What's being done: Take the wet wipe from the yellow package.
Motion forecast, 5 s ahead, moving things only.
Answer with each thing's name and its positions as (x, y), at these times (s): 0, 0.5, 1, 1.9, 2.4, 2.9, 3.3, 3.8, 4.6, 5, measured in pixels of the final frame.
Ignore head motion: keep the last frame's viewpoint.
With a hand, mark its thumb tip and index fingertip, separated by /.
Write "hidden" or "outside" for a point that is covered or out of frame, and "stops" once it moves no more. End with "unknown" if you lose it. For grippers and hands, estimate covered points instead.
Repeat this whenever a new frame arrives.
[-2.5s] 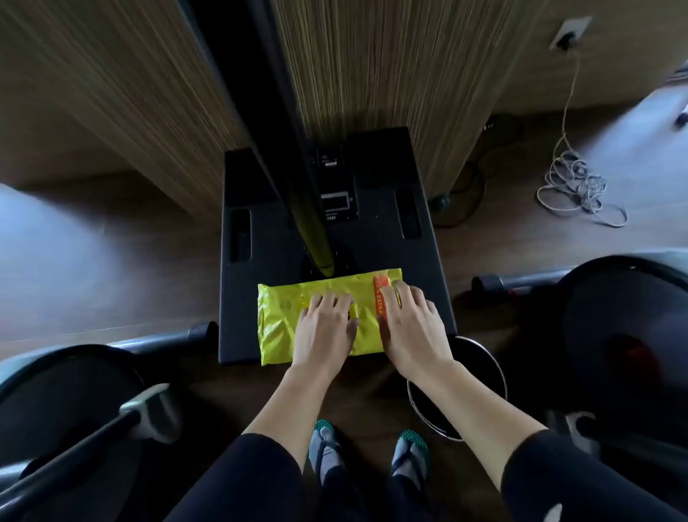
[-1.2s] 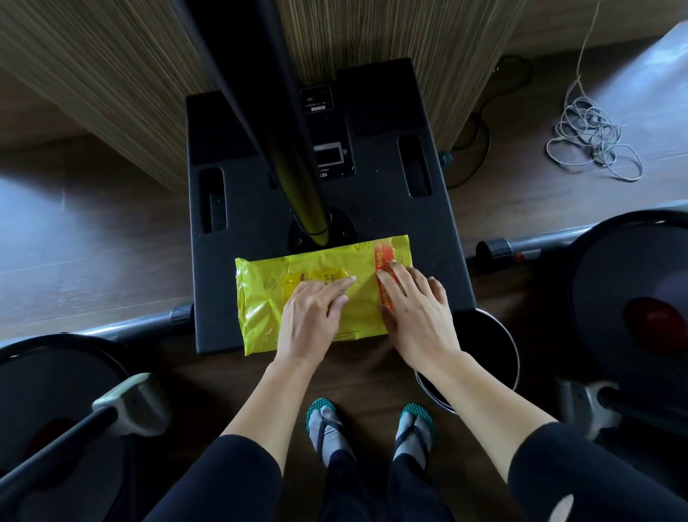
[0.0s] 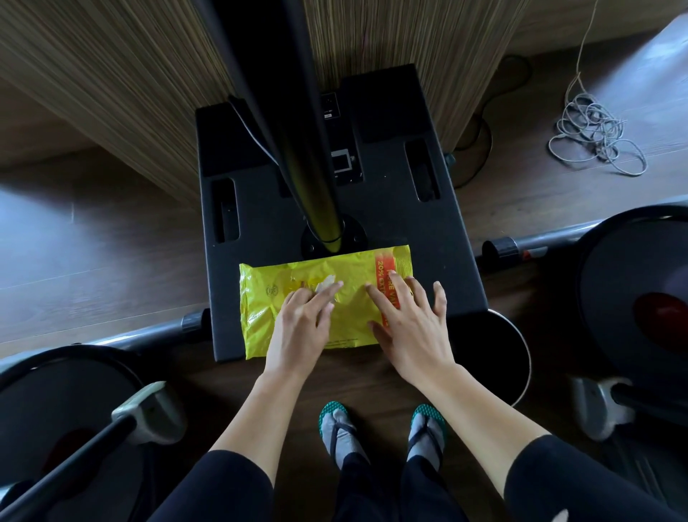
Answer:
yellow wet wipe package: (326, 300) (325, 299) (326, 299) (323, 302) (325, 305) (325, 313) (321, 313) (329, 311) (338, 313) (340, 312)
white wet wipe: hidden (323, 299) (319, 301) (315, 300) (316, 302) (310, 300) (365, 294) (384, 300) (393, 305) (403, 305)
left hand: (329, 306)/(338, 277) (307, 309)/(298, 289) (301, 312)/(295, 289) (295, 317)/(290, 292) (294, 316)/(294, 289) (288, 313)/(299, 286) (305, 302)/(304, 271) (357, 324)/(359, 297) (359, 325)/(365, 290) (364, 319)/(365, 286)
right hand: (371, 321)/(372, 286) (375, 323)/(369, 283) (334, 310)/(325, 296) (326, 296)/(329, 290) (326, 300)/(323, 293) (334, 295)/(330, 289) (382, 304)/(379, 288) (398, 312)/(394, 297) (407, 318)/(403, 300) (417, 315)/(426, 280)

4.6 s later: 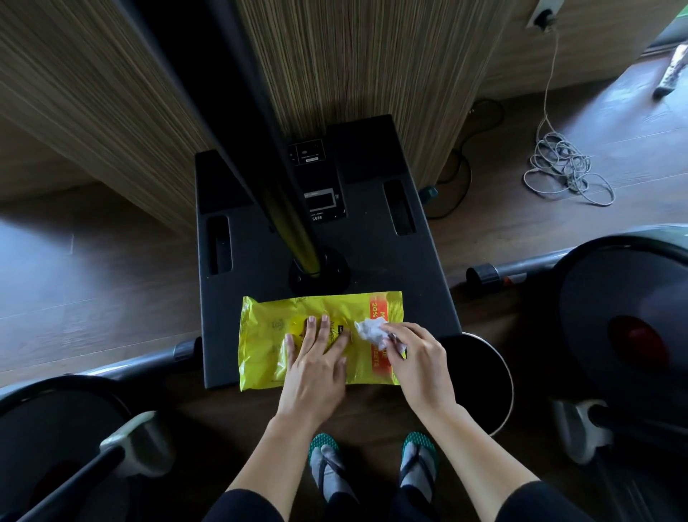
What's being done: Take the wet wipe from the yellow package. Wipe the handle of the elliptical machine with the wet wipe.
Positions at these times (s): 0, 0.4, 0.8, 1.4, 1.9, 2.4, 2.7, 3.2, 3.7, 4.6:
yellow wet wipe package: (321, 340) (323, 339) (345, 365) (345, 365) (345, 365) (345, 365) hidden hidden hidden hidden
white wet wipe: (373, 332) (380, 332) (424, 330) (614, 444) hidden hidden hidden hidden hidden hidden
left hand: (342, 351)/(347, 317) (347, 345)/(348, 314) (408, 337)/(419, 314) (548, 463)/(589, 445) unknown
right hand: (387, 344)/(382, 327) (394, 341)/(401, 308) (429, 342)/(438, 294) outside unknown

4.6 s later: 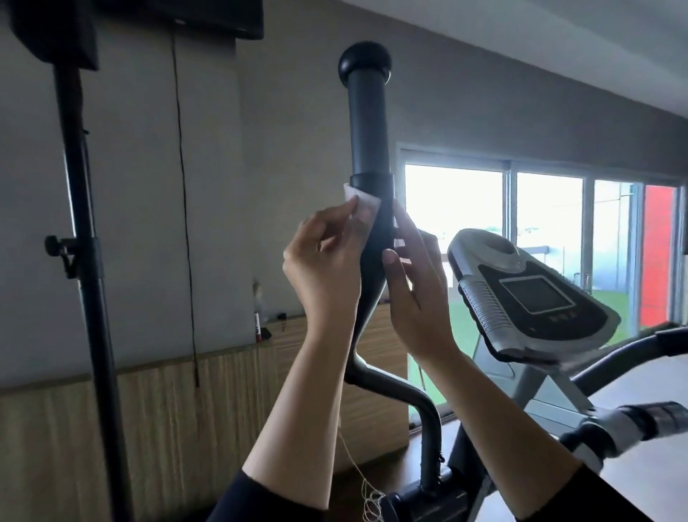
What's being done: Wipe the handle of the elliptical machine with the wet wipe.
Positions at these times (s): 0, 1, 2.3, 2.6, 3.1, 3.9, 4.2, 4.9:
white wet wipe: (362, 202) (358, 185) (352, 226) (354, 225) (363, 236) (342, 293) (335, 300) (335, 292)
left hand: (365, 207)/(357, 207) (351, 188)/(351, 185) (351, 239)/(350, 223) (356, 237)/(351, 217) (359, 233)/(364, 225) (349, 287)/(342, 277) (342, 302)/(333, 292) (343, 300)/(334, 280)
right hand: (393, 249)/(401, 208) (388, 236)/(397, 194) (370, 250)/(374, 204) (370, 253)/(370, 205) (364, 272)/(363, 220) (351, 286)/(354, 237) (366, 286)/(367, 238) (383, 278)/(390, 228)

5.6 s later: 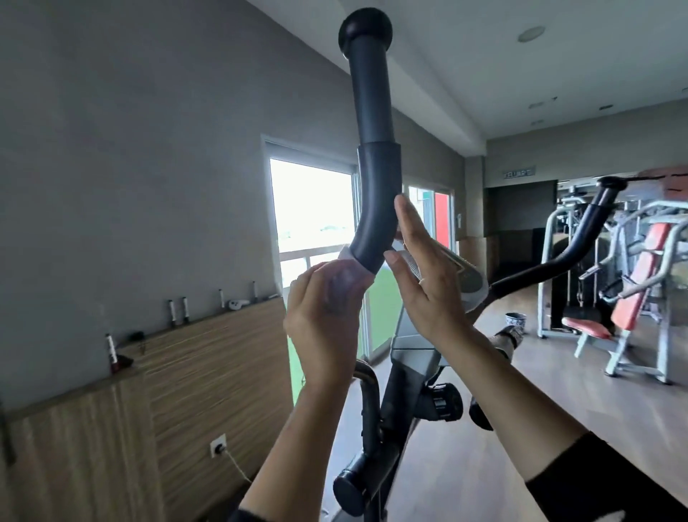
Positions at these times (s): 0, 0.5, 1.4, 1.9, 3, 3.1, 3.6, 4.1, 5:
white wet wipe: (350, 269) (350, 267) (334, 281) (311, 315) (326, 310) (336, 303) (325, 311) (302, 332) (301, 337)
left hand: (365, 276)/(349, 265) (356, 268)/(358, 253) (333, 283)/(337, 273) (316, 313)/(314, 298) (328, 322)/(317, 294) (335, 315)/(323, 289) (324, 323)/(316, 300) (300, 329)/(308, 319) (302, 336)/(306, 323)
right hand: (386, 246)/(403, 194) (384, 249)/(405, 196) (357, 277)/(389, 231) (352, 290)/(376, 244) (360, 288)/(389, 241) (359, 286)/(388, 240) (355, 291)/(386, 243) (332, 307)/(362, 267) (319, 325)/(346, 288)

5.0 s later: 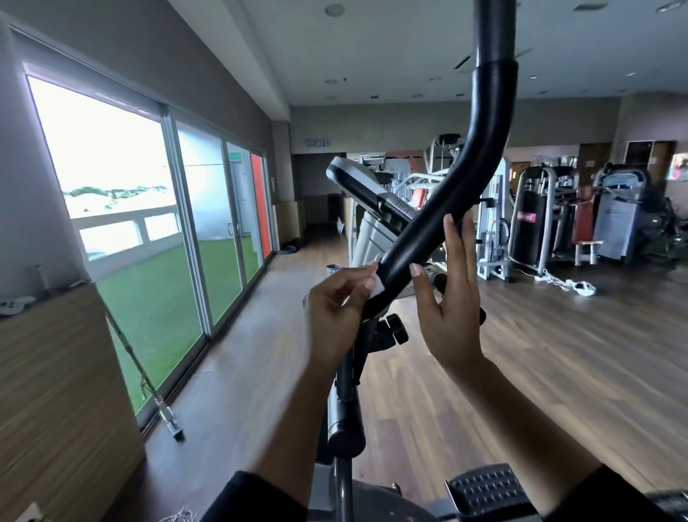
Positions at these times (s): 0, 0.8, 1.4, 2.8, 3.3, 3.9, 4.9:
white wet wipe: (372, 283) (385, 296) (398, 296) (424, 231) (445, 226) (478, 167) (491, 159)
left hand: (371, 282)/(377, 266) (385, 297)/(373, 266) (399, 291)/(394, 281) (417, 246)/(414, 221) (442, 244)/(450, 213) (478, 175)/(473, 157) (498, 164)/(481, 151)
right hand: (418, 260)/(448, 217) (428, 255)/(460, 206) (434, 247)/(460, 200) (471, 216)/(484, 175) (490, 185)/(493, 148) (479, 172)/(497, 126) (477, 176)/(485, 133)

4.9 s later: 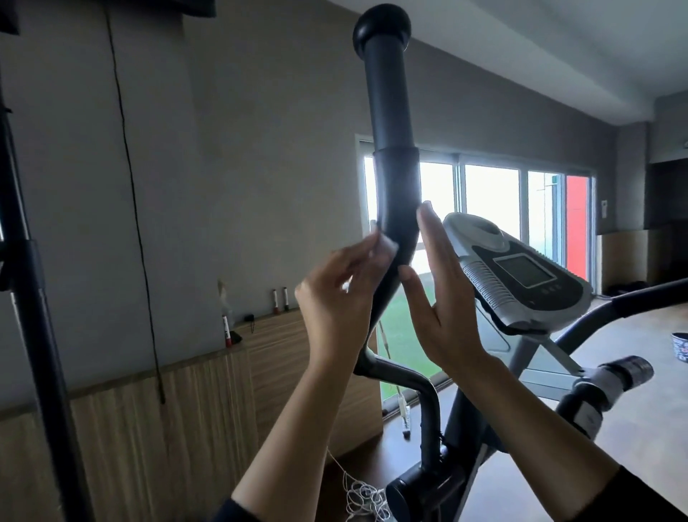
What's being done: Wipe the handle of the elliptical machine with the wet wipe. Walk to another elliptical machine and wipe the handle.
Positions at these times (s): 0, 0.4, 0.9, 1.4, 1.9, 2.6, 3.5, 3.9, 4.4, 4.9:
white wet wipe: (385, 246) (352, 303) (319, 347) outside outside hidden hidden hidden hidden hidden
left hand: (383, 253)/(373, 239) (351, 310)/(344, 286) (332, 350)/(315, 341) outside/(405, 521) outside unknown
right hand: (406, 260)/(424, 211) (381, 294)/(420, 247) (359, 353)/(380, 313) outside unknown

